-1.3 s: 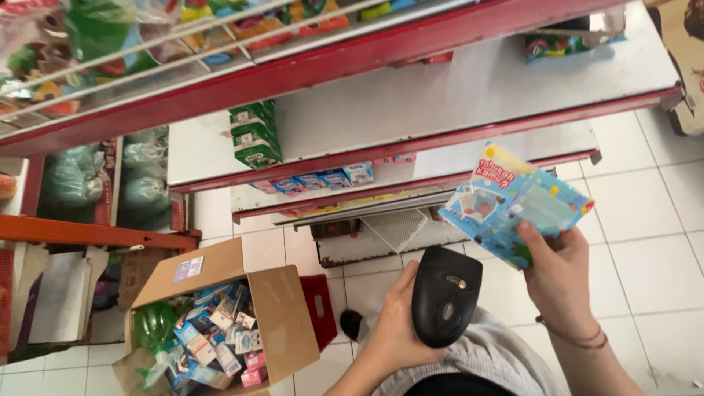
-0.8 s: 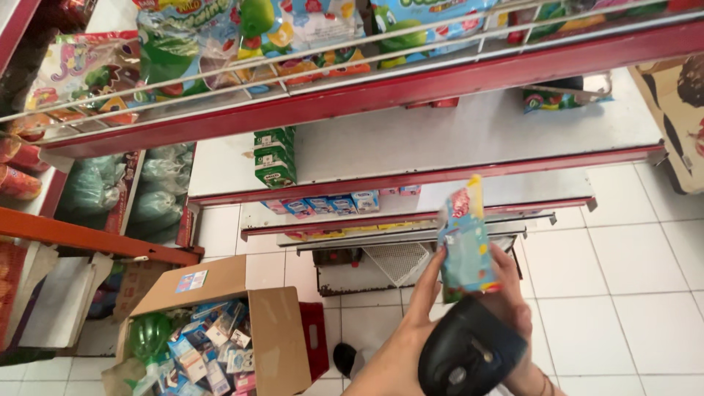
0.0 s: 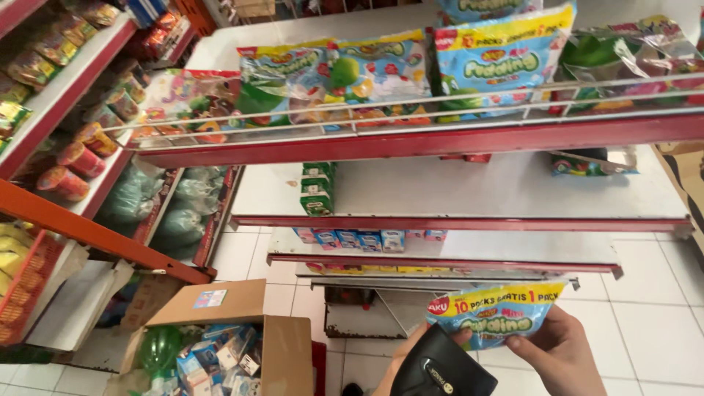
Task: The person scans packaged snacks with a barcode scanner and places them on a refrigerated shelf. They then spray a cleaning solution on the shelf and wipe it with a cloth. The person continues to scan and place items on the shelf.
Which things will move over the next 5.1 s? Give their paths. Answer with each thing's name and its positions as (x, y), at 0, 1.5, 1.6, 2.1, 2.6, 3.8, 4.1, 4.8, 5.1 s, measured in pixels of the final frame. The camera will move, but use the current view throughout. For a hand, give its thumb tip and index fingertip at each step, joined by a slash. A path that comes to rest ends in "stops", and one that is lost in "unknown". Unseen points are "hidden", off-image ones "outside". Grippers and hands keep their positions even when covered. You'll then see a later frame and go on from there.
black barcode scanner: (442, 369) (343, 283) (356, 264) (415, 122) (436, 129) (419, 144) (394, 185) (264, 361) outside
blue mini pudding bag: (495, 315) (414, 217) (423, 196) (480, 32) (475, 31) (459, 48) (459, 48) hidden hidden
left hand: (456, 351)/(459, 317) (364, 277)/(361, 222) (374, 260)/(374, 202) (428, 170)/(417, 107) (440, 169)/(430, 99) (430, 181)/(406, 115) (414, 201)/(378, 149) (290, 362)/(270, 355) outside
right hand: (508, 336)/(508, 311) (466, 259)/(484, 224) (482, 236)/(502, 204) (518, 88)/(530, 51) (516, 87)/(518, 49) (505, 110)/(519, 65) (489, 150)/(500, 128) (285, 303)/(273, 294) (226, 355)/(215, 349)

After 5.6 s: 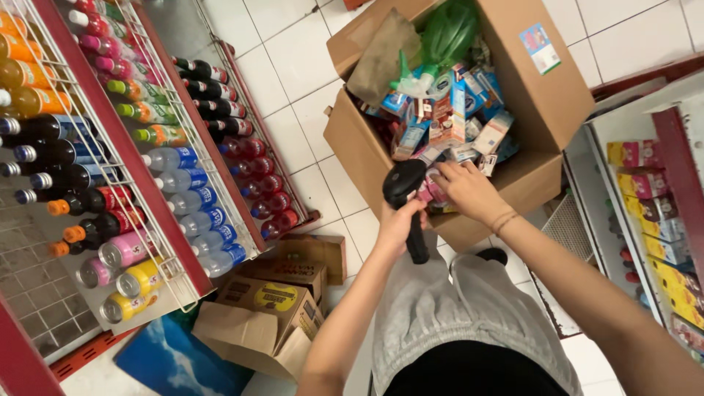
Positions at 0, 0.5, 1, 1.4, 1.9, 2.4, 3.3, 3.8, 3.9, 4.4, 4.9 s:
black barcode scanner: (405, 189) (383, 178) (391, 181) (409, 192) (501, 229) (602, 302) outside outside outside outside outside
yellow-green mini jelly bag: hidden hidden hidden (452, 205) (542, 213) (678, 261) outside outside outside outside outside
left hand: (423, 202)/(420, 196) (398, 189)/(395, 183) (407, 193)/(405, 187) (416, 223)/(418, 205) (479, 266)/(511, 194) (571, 339)/(615, 270) outside outside outside outside outside
right hand: (449, 195)/(437, 178) (438, 192)/(440, 187) (439, 202)/(443, 202) (469, 206)/(466, 197) (564, 205)/(560, 210) (700, 270)/(697, 263) outside outside outside outside outside

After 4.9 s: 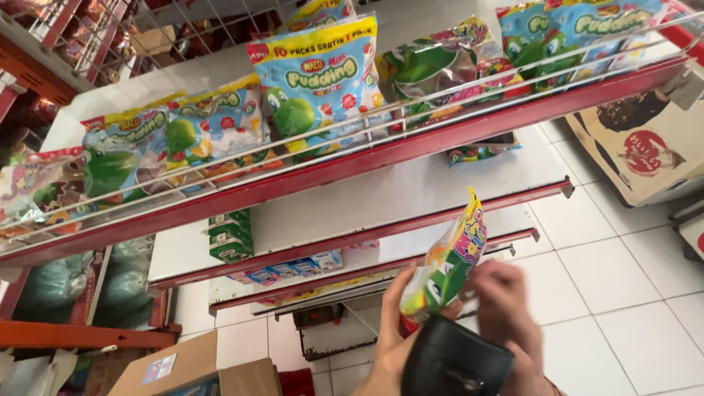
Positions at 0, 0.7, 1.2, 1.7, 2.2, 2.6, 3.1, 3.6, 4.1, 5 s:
black barcode scanner: (456, 361) (437, 295) (366, 286) (225, 286) (81, 252) (72, 254) (93, 257) (103, 300) outside outside
yellow-green mini jelly bag: (447, 264) (504, 221) (428, 203) (281, 181) (149, 143) (125, 171) (135, 177) (117, 162) hidden hidden
left hand: (453, 326)/(432, 284) (463, 304)/(452, 253) (389, 314)/(378, 259) (256, 316)/(208, 246) (146, 284)/(106, 244) (119, 284)/(86, 248) (119, 290)/(79, 236) (139, 315)/(98, 284) outside/(200, 395) outside
right hand: (504, 335)/(471, 275) (536, 249)/(541, 219) (490, 217)/(473, 196) (343, 198)/(343, 170) (200, 179)/(202, 153) (183, 195)/(150, 180) (191, 212)/(171, 194) (216, 234)/(195, 209) (238, 316)/(224, 304) outside

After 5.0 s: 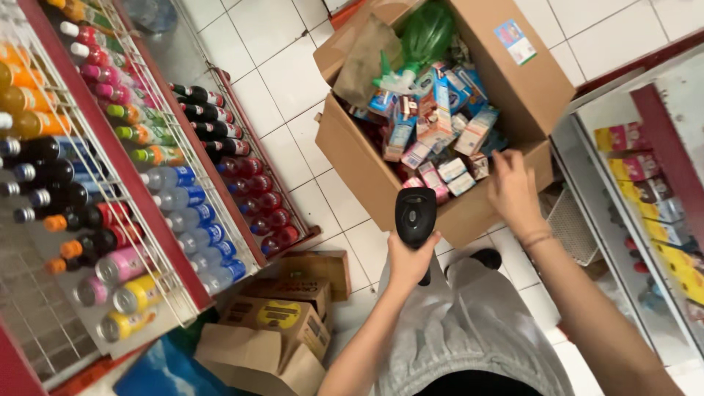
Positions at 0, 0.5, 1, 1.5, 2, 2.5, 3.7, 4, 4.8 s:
black barcode scanner: (415, 218) (422, 199) (419, 208) (431, 210) (430, 213) (475, 204) outside outside outside
blue mini pudding bag: hidden hidden hidden hidden hidden (550, 198) outside outside outside
left hand: (437, 234)/(428, 230) (440, 216)/(434, 214) (431, 227)/(424, 213) (442, 229)/(437, 220) (441, 234)/(437, 230) (474, 237)/(489, 205) outside outside outside
right hand: (492, 181)/(494, 154) (492, 166)/(493, 161) (488, 177)/(492, 161) (494, 172)/(509, 171) (510, 191)/(511, 178) (572, 220)/(576, 198) outside outside outside

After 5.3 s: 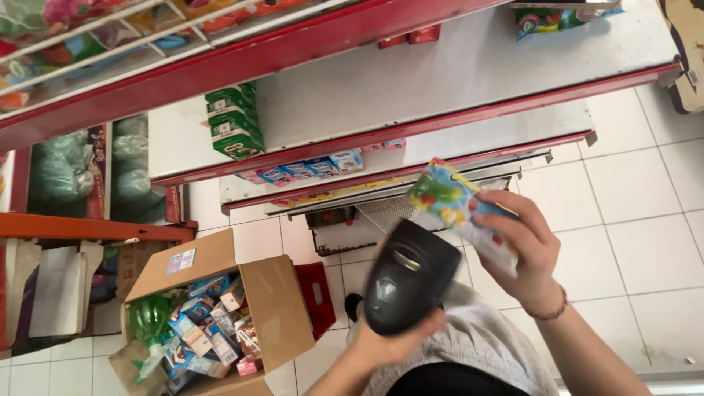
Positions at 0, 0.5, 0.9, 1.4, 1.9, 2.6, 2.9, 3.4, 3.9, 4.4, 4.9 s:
black barcode scanner: (408, 276) (385, 248) (419, 263) (397, 229) (359, 266) (205, 171) (182, 148) (184, 152) (231, 205) (277, 293) (246, 379)
blue mini pudding bag: (462, 211) (465, 213) (477, 207) (485, 192) (426, 156) outside outside (268, 6) outside hidden hidden
left hand: (448, 320)/(410, 250) (417, 291)/(414, 250) (444, 308)/(430, 226) (435, 278)/(426, 209) (400, 302)/(331, 206) (265, 199)/(237, 167) (225, 184)/(177, 114) (215, 186)/(179, 120) (274, 218)/(243, 193) (308, 303)/(296, 297) (264, 373)/(264, 376)
right hand: (473, 239)/(481, 219) (528, 205)/(562, 166) (481, 237)/(490, 204) (544, 183)/(512, 183) (459, 179)/(451, 152) (333, 53)/(322, 4) (318, 38)/(292, 21) (363, 44)/(332, 24) (343, 87)/(331, 71) (296, 219)/(286, 212) (240, 323)/(230, 318)

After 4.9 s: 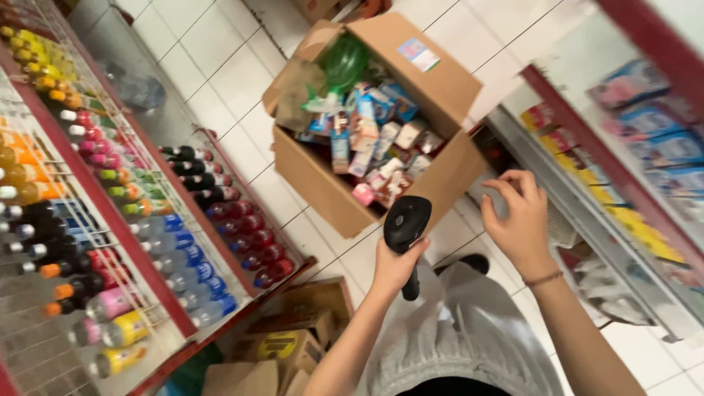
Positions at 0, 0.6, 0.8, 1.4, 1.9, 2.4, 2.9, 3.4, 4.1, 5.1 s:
black barcode scanner: (406, 227) (344, 204) (343, 203) (344, 203) (343, 202) (347, 196) (357, 194) (357, 192) (452, 254) outside
blue mini pudding bag: hidden hidden hidden hidden hidden hidden hidden (402, 199) (511, 248) outside
left hand: (427, 242)/(421, 243) (362, 212)/(357, 214) (359, 211)/(354, 212) (359, 211)/(354, 210) (360, 211)/(356, 211) (364, 206)/(361, 208) (373, 203)/(370, 205) (372, 203)/(367, 198) (437, 279)/(471, 253) outside
right hand: (486, 200)/(487, 187) (388, 196)/(406, 162) (389, 195)/(408, 172) (420, 171)/(428, 157) (407, 183)/(410, 181) (408, 202)/(411, 204) (418, 201)/(421, 203) (407, 201)/(413, 196) (542, 241)/(517, 237) outside

